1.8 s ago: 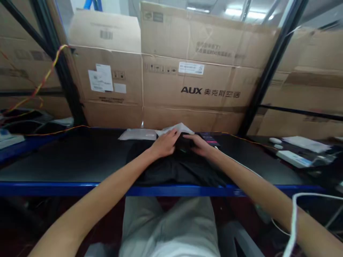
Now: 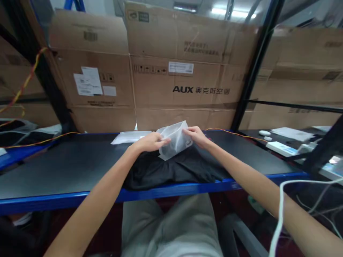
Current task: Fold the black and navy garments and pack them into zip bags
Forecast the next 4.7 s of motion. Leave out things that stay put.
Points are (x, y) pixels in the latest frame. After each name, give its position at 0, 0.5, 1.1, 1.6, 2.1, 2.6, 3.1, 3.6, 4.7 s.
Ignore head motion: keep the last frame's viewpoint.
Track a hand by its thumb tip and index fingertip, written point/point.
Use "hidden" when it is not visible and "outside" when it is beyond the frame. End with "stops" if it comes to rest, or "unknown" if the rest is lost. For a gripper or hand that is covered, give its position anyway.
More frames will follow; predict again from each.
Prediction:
frosted zip bag: (174, 140) (175, 129) (177, 124) (173, 128) (171, 129) (171, 132) (168, 130) (174, 129) (174, 129)
black garment: (174, 169) (174, 169) (174, 169) (174, 169) (174, 169) (174, 169) (174, 169) (176, 160) (183, 157)
left hand: (172, 140)/(159, 148) (164, 124)/(161, 124) (166, 124)/(159, 129) (167, 131)/(161, 129) (164, 129)/(161, 126) (163, 139)/(159, 127) (160, 140)/(156, 142) (159, 145)/(156, 142) (166, 161)/(164, 159)
right hand: (182, 130)/(181, 135) (186, 121)/(191, 131) (190, 117)/(188, 125) (181, 134)/(180, 123) (181, 128)/(183, 123) (163, 131)/(162, 127) (169, 127)/(169, 119) (189, 143)/(184, 140) (195, 172)/(189, 162)

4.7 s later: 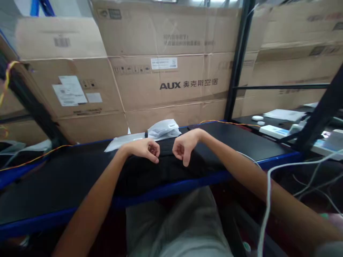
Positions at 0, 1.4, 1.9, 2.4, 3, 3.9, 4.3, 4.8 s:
black garment: (166, 158) (156, 156) (155, 157) (160, 154) (161, 152) (164, 150) (164, 149) (167, 145)
left hand: (158, 162)/(156, 160) (131, 153)/(124, 152) (133, 148)/(130, 145) (158, 145)/(158, 139) (150, 156)/(149, 147) (159, 150)/(162, 135) (161, 159)/(165, 144) (167, 157)/(171, 147)
right hand: (187, 169)/(182, 160) (183, 157)/(177, 152) (181, 157)/(177, 151) (181, 158)/(175, 151) (181, 158)/(175, 151) (168, 143)/(171, 144) (169, 146)/(168, 140) (173, 149)/(161, 138)

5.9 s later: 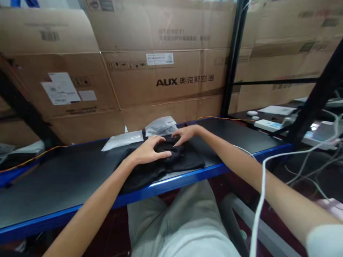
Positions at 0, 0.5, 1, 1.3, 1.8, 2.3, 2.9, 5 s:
black garment: (168, 148) (170, 147) (167, 150) (165, 149) (163, 150) (164, 146) (158, 141) (163, 140)
frosted zip bag: (123, 140) (123, 140) (120, 140) (126, 138) (124, 133) (132, 154) (136, 158) (158, 127)
left hand: (170, 152)/(168, 142) (170, 157)/(166, 141) (145, 139)/(144, 135) (127, 140)/(126, 138) (116, 126)/(117, 126) (149, 153)/(145, 152) (157, 144)/(156, 139) (160, 137)/(161, 137)
right hand: (173, 148)/(171, 141) (165, 135)/(165, 139) (172, 153)/(167, 141) (171, 152)/(165, 145) (166, 154)/(160, 144) (169, 152)/(163, 145) (164, 144)/(161, 139) (160, 137)/(159, 133)

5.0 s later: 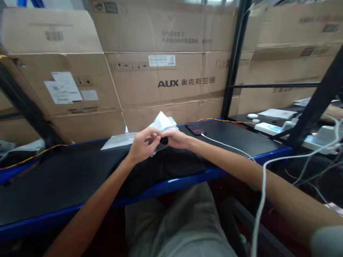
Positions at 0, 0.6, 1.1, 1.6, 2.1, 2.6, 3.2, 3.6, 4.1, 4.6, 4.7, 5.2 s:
black garment: (164, 141) hidden hidden (148, 124) hidden hidden hidden hidden hidden hidden hidden hidden
frosted zip bag: (160, 128) (160, 130) (152, 129) (151, 132) (154, 141) (160, 148) (164, 160) (171, 167) (147, 147) (162, 152) (163, 154) (162, 157)
left hand: (161, 138)/(162, 138) (167, 145)/(171, 141) (162, 145)/(165, 140) (136, 123)/(131, 116) (142, 121)/(150, 126) (150, 130)/(148, 133) (159, 136)/(155, 142) (164, 146)/(162, 150) (139, 130)/(139, 134) (155, 136)/(154, 136) (164, 140)/(164, 137) (170, 150)/(166, 139)
right hand: (161, 138)/(160, 134) (162, 133)/(160, 128) (162, 144)/(159, 145) (166, 122)/(163, 113) unknown

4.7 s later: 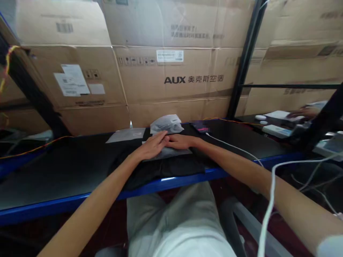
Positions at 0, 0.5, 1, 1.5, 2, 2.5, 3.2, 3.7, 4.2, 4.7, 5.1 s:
frosted zip bag: (168, 151) (166, 153) (168, 152) (160, 136) (167, 119) (171, 119) (170, 121) (167, 121) stops
black garment: (161, 168) (161, 168) (161, 168) (161, 168) (161, 168) (161, 168) (161, 168) (161, 168) (159, 164) (159, 159) (160, 159)
left hand: (169, 137)/(169, 133) (175, 147)/(171, 136) (168, 140)/(167, 133) (146, 119)/(155, 130) (163, 134)/(161, 134) (160, 136)/(159, 136) (165, 146)/(164, 147) (164, 149)/(164, 148) (161, 148)/(157, 143) (149, 141)/(151, 138) (153, 145)/(149, 144)
right hand: (162, 145)/(159, 143) (163, 150)/(158, 148) (162, 144)/(157, 141) (165, 138)/(163, 137) (173, 118)/(174, 120) (171, 123)/(175, 123) (174, 122)/(173, 124) (170, 126)/(170, 130) (177, 145)/(172, 138) (180, 133)/(177, 133) (180, 142)/(179, 139)

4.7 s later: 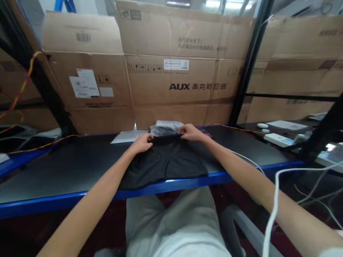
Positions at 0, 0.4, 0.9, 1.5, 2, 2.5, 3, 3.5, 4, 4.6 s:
black garment: (165, 159) (168, 158) (165, 154) (166, 149) (163, 149) (161, 147) (172, 146) (171, 146) (183, 153) (181, 150)
left hand: (152, 144)/(154, 141) (157, 148)/(152, 147) (158, 155)/(154, 149) (153, 157)/(153, 158) (146, 149)/(138, 144) (138, 148)/(134, 144) (159, 148)/(160, 144) (153, 145)/(141, 149) (158, 150)/(159, 137) (160, 139)/(157, 136)
right hand: (183, 138)/(180, 137) (183, 146)/(181, 143) (181, 152)/(180, 146) (189, 155)/(181, 153) (186, 143)/(178, 140) (184, 149)/(180, 147) (183, 149)/(180, 147) (182, 150)/(179, 147) (169, 144)/(167, 133) (170, 142)/(170, 136)

